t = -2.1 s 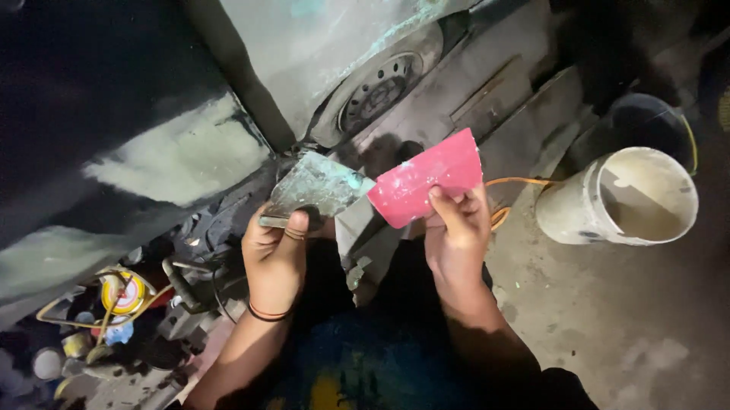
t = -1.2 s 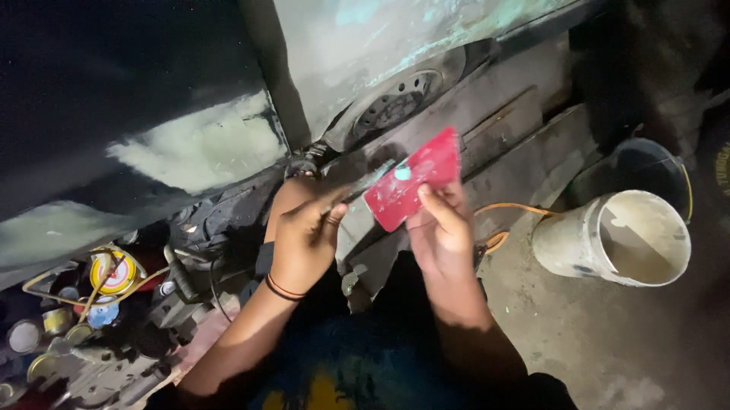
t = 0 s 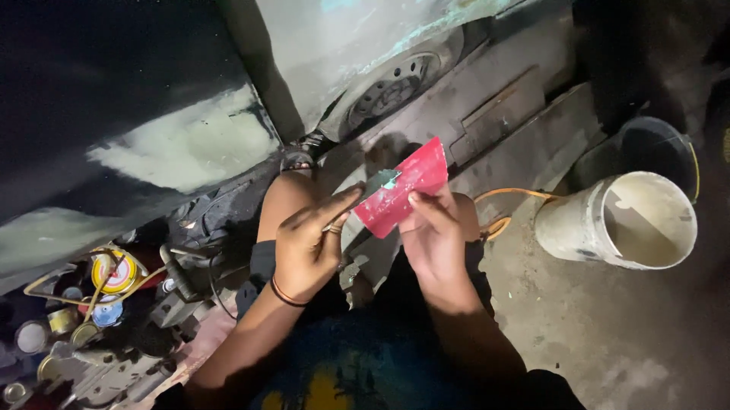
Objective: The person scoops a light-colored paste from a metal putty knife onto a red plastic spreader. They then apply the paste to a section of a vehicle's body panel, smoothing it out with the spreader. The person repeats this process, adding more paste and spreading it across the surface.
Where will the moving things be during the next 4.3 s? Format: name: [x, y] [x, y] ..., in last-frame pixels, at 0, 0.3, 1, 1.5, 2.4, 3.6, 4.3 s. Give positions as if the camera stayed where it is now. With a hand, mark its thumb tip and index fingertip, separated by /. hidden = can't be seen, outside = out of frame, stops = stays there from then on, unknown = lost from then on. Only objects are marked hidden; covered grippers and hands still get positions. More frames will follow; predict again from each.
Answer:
metal putty knife: [365, 191] [356, 188] [332, 178] [365, 183] [342, 184] [327, 181] [326, 183]
red plastic spreader: [403, 188] [430, 190] [448, 176] [406, 182] [440, 154] hidden hidden
left hand: [343, 212]/[357, 196] [338, 201]/[339, 210] [321, 198]/[322, 191] [342, 199]/[353, 186] [323, 197]/[324, 195] [310, 193]/[310, 194] [309, 196]/[307, 200]
right hand: [411, 198]/[420, 178] [421, 212]/[441, 196] [449, 182]/[473, 165] [414, 187]/[425, 170] [451, 164]/[469, 146] unknown

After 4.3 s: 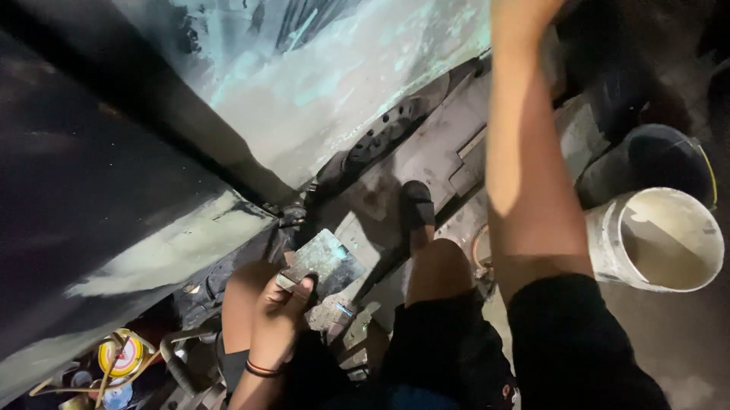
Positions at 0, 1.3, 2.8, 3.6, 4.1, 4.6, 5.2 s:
metal putty knife: [325, 264] [310, 280] [322, 277] [315, 274] [331, 267] [328, 267] [325, 266]
red plastic spreader: hidden [242, 41] hidden [454, 33] [433, 48] [422, 53] [412, 57]
left hand: [309, 282]/[306, 286] [294, 298]/[289, 313] [306, 295]/[294, 313] [298, 294]/[296, 300] [314, 285]/[315, 286] [312, 285]/[315, 273] [310, 284]/[309, 280]
right hand: [412, 39]/[441, 7] [286, 36]/[232, 13] [465, 1]/outside [475, 8]/[481, 15] [453, 24]/[459, 33] [438, 35]/[443, 26] [422, 52]/[426, 30]

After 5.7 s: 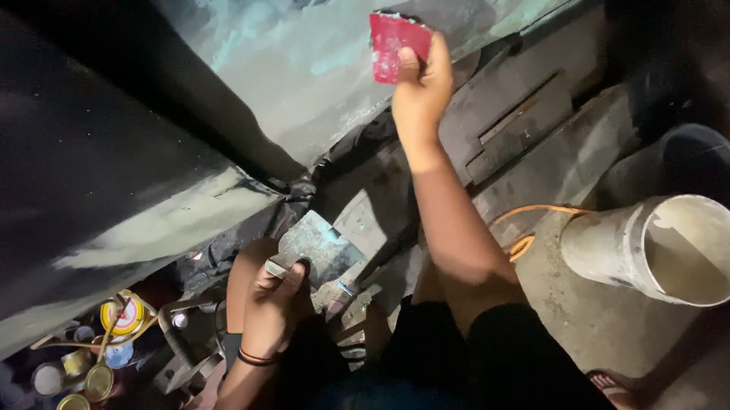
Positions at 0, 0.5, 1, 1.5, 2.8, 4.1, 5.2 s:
metal putty knife: [317, 248] [300, 244] [301, 255] [304, 268] [326, 274] [340, 276] [337, 251]
red plastic spreader: [398, 48] [311, 110] [362, 292] [430, 250] [421, 272] [415, 318] [399, 290]
left hand: [298, 267]/[291, 279] [284, 264]/[277, 274] [287, 273]/[287, 257] [279, 288]/[285, 284] [304, 283]/[309, 270] [328, 294]/[315, 309] [320, 264]/[321, 255]
right hand: [410, 52]/[409, 40] [328, 104]/[329, 91] [374, 296]/[360, 304] [432, 260]/[449, 248] [436, 283]/[422, 277] [420, 326]/[396, 325] [413, 300]/[391, 276]

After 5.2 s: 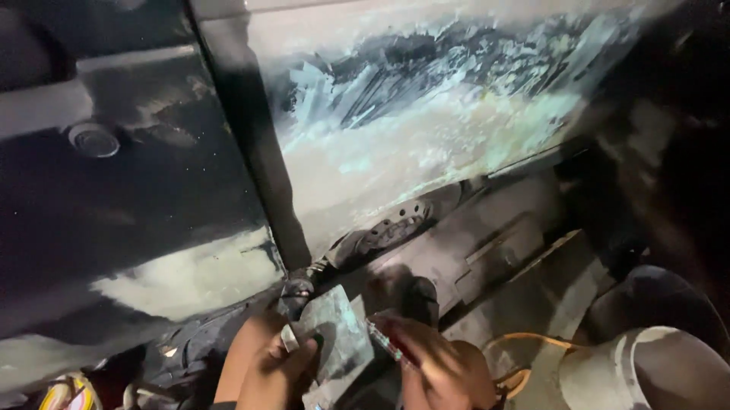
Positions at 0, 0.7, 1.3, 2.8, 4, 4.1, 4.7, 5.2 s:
metal putty knife: [331, 334] [329, 346] [349, 329] [341, 330] [342, 342] [342, 342] [340, 331] [353, 347]
red plastic spreader: [391, 339] [392, 334] [380, 332] [428, 348] [383, 363] [383, 363] [419, 346] [396, 345]
left hand: [312, 344]/[314, 337] [302, 343]/[310, 328] [322, 359]/[334, 339] [324, 350]/[326, 335] [326, 359]/[320, 364] [325, 360]/[321, 364] [321, 351]/[324, 348] [341, 365]/[343, 349]
right hand: [404, 349]/[385, 328] [415, 353]/[401, 326] [397, 334]/[399, 327] [441, 347]/[442, 333] [398, 405]/[380, 358] [400, 399]/[381, 356] [430, 364]/[433, 352] [414, 346]/[412, 327]

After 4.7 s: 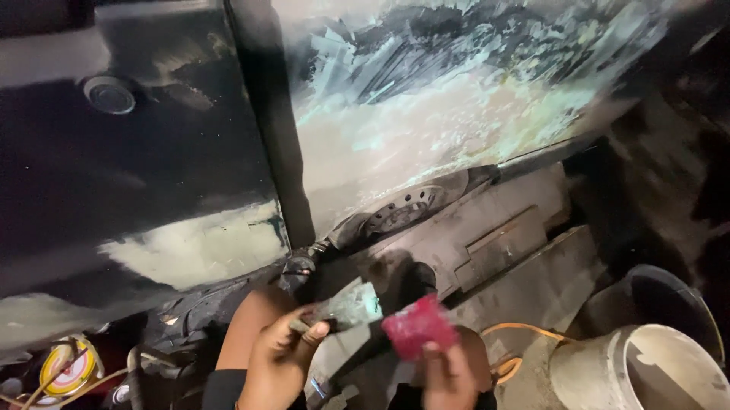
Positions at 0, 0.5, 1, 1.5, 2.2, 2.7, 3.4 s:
metal putty knife: [343, 307] [356, 323] [349, 312] [357, 328] [364, 330] [367, 327] [347, 320]
red plastic spreader: [420, 327] [398, 324] [428, 314] [409, 354] [409, 331] [409, 330] [394, 345]
left hand: [325, 325]/[328, 322] [344, 340]/[345, 325] [338, 332]/[343, 324] [339, 335]/[325, 344] [350, 345]/[356, 329] [354, 345]/[360, 326] [331, 335]/[326, 340]
right hand: [430, 344]/[433, 333] [416, 325]/[415, 307] [441, 328]/[443, 318] [410, 369]/[403, 338] [426, 334]/[422, 315] [424, 331]/[421, 305] [407, 377]/[393, 340]

